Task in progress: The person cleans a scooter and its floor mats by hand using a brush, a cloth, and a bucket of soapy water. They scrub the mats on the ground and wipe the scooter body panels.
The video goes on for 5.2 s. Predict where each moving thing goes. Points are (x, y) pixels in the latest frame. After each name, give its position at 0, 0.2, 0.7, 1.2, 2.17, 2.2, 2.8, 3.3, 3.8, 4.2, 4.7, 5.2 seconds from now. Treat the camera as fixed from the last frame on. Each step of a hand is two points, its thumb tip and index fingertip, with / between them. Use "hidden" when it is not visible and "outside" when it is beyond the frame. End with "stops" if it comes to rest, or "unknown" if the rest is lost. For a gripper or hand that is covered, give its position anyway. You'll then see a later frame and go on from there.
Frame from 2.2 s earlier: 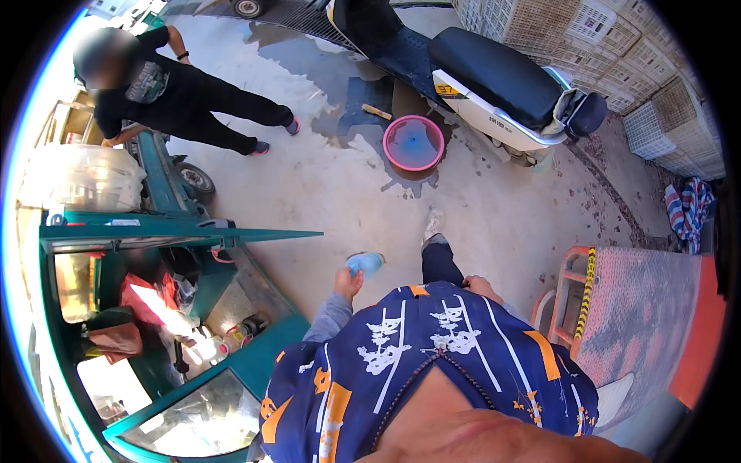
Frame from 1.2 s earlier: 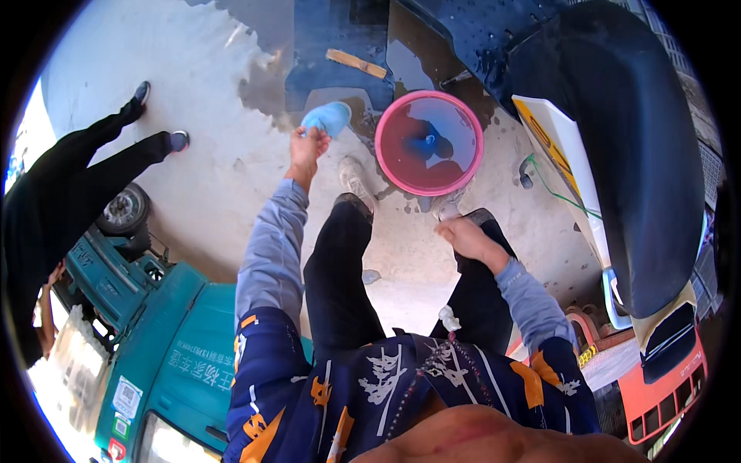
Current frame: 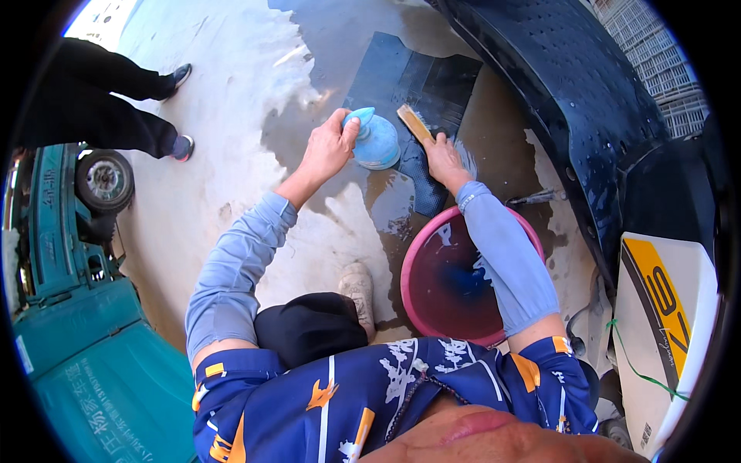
light blue pump soap bottle: (374, 139) (378, 140) (385, 142) (386, 143) (411, 143) (411, 143) (411, 141) (410, 140) (401, 146) (402, 145) (392, 144) (392, 144)
wooden scrub brush with green bristles: (419, 130) (424, 131) (429, 148) (487, 201) (500, 22) (503, 25) (491, 71) (475, 163) (427, 159) (433, 152) (442, 146) (514, 40)
left hand: (359, 119)/(355, 120) (362, 128)/(358, 111) (374, 131)/(379, 116) (376, 129)/(381, 115) (399, 132)/(399, 117) (400, 132)/(401, 117) (399, 137)/(398, 121) (396, 134)/(397, 120) (391, 134)/(397, 122) (389, 134)/(395, 125) (368, 137)/(371, 122) (415, 241)/(421, 237)
right hand: (431, 156)/(429, 146) (453, 154)/(461, 132) (460, 160)/(441, 154) (509, 234)/(509, 207) (521, 38)/(501, 20) (521, 38)/(502, 19) (508, 78)/(511, 75) (497, 177)/(489, 166) (454, 164)/(434, 168) (454, 158)/(433, 159) (475, 157)/(454, 156) (525, 58)/(510, 43)

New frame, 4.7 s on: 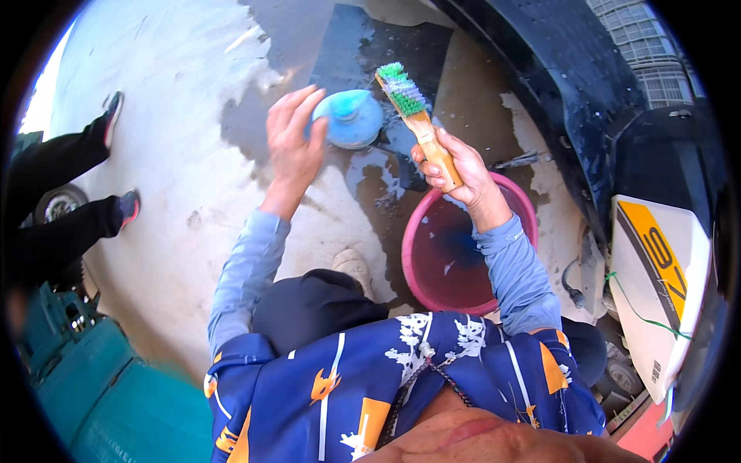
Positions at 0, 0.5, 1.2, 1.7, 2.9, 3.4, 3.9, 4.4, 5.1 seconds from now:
wooden scrub brush with green bristles: (419, 123) (468, 5) (540, 77) (542, 83) (474, 47) (521, 122) (476, 76) outside (498, 59)
left hand: (320, 118)/(323, 101) (381, 221)/(388, 216) (384, 232)/(390, 228) (385, 230)/(390, 226) (407, 226)/(411, 223) (457, 194)/(465, 199) (493, 87)/(485, 82) (469, 19)/outside (507, 70)/(478, 44)
right hand: (440, 128)/(416, 129) (489, 23)/(472, 8) (566, 111)/(538, 73) (565, 119)/(539, 82) (486, 57)/(479, 47) (540, 159)/(532, 124) (541, 145)/(537, 114) (565, 124)/(568, 92) (567, 127)/(571, 96)

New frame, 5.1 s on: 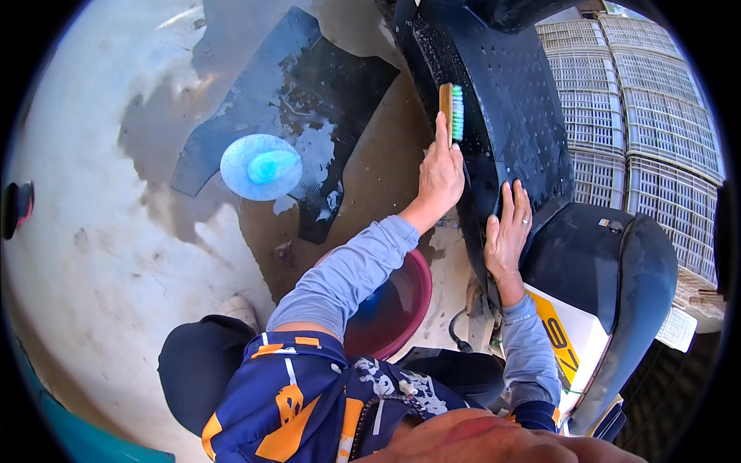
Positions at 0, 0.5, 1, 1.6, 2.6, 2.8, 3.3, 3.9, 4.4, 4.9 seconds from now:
wooden scrub brush with green bristles: (448, 130) (425, 68) (410, 54) (448, 142) (442, 79) (466, 167) (451, 155) (427, 78) (460, 140) (457, 163)
left hand: (453, 143)/(433, 108) (434, 81)/(409, 55) (426, 69)/(396, 42) (452, 168)/(433, 129) (436, 115)/(436, 73) (463, 195)/(457, 152) (452, 182)/(440, 141) (439, 108)/(413, 65) (458, 175)/(447, 128) (454, 185)/(442, 141)

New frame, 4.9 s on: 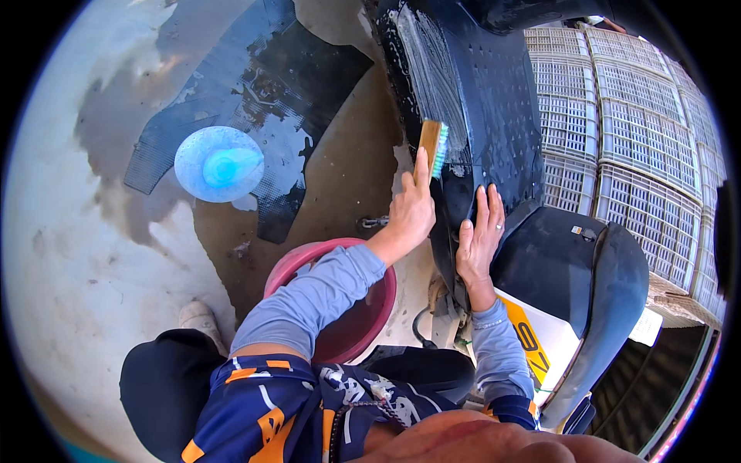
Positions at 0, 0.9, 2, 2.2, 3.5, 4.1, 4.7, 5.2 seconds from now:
wooden scrub brush with green bristles: (428, 162) (428, 165) (375, 51) (412, 148) (391, 93) (416, 182) (395, 87) (391, 53)
left hand: (423, 184)/(414, 138) (430, 192)/(411, 149) (392, 75)/(358, 45) (421, 164)/(392, 122) (406, 108)/(380, 83) (426, 184)/(398, 153) (407, 98)/(380, 76) (411, 72)/(370, 44)

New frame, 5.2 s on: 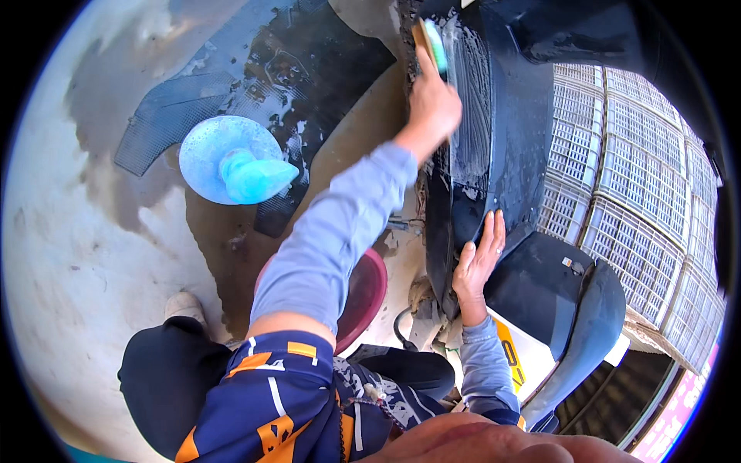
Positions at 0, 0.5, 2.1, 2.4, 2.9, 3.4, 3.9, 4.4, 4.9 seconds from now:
wooden scrub brush with green bristles: (432, 64) (417, 100) (446, 198) (457, 118) (462, 125) (460, 202) (457, 190) (443, 146) (437, 105)
left hand: (447, 87)/(413, 49) (432, 127)/(403, 91) (442, 220)/(433, 172) (454, 153)/(446, 101) (451, 155)/(455, 106) (446, 227)/(455, 188) (439, 209)/(455, 176) (431, 177)/(435, 130) (432, 137)/(427, 91)

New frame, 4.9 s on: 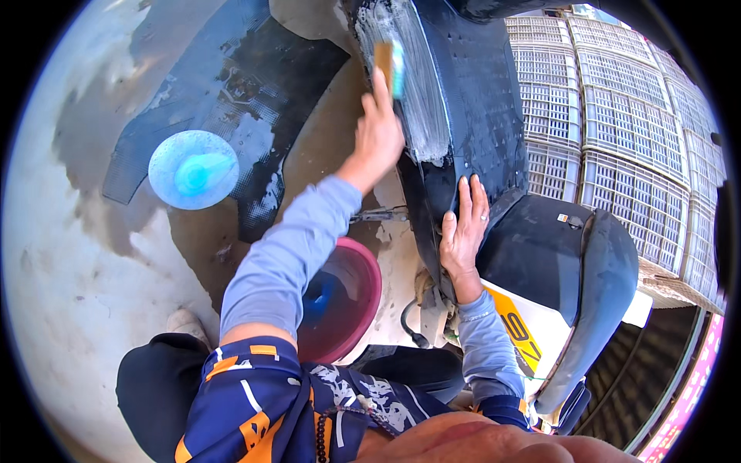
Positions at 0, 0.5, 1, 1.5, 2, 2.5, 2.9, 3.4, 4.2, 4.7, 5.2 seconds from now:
wooden scrub brush with green bristles: (388, 83) (360, 76) (370, 59) (358, 66) (363, 71) (398, 145) (398, 150) (428, 163) (423, 133) (411, 157) (409, 152)
left hand: (392, 117)/(373, 72) (376, 94)/(344, 70) (389, 80)/(353, 50) (374, 81)/(345, 62) (378, 90)/(345, 67) (409, 172)/(379, 129) (411, 178)/(379, 139) (435, 202)/(410, 150) (418, 169)/(409, 119) (401, 188)/(400, 141) (404, 180)/(393, 136)

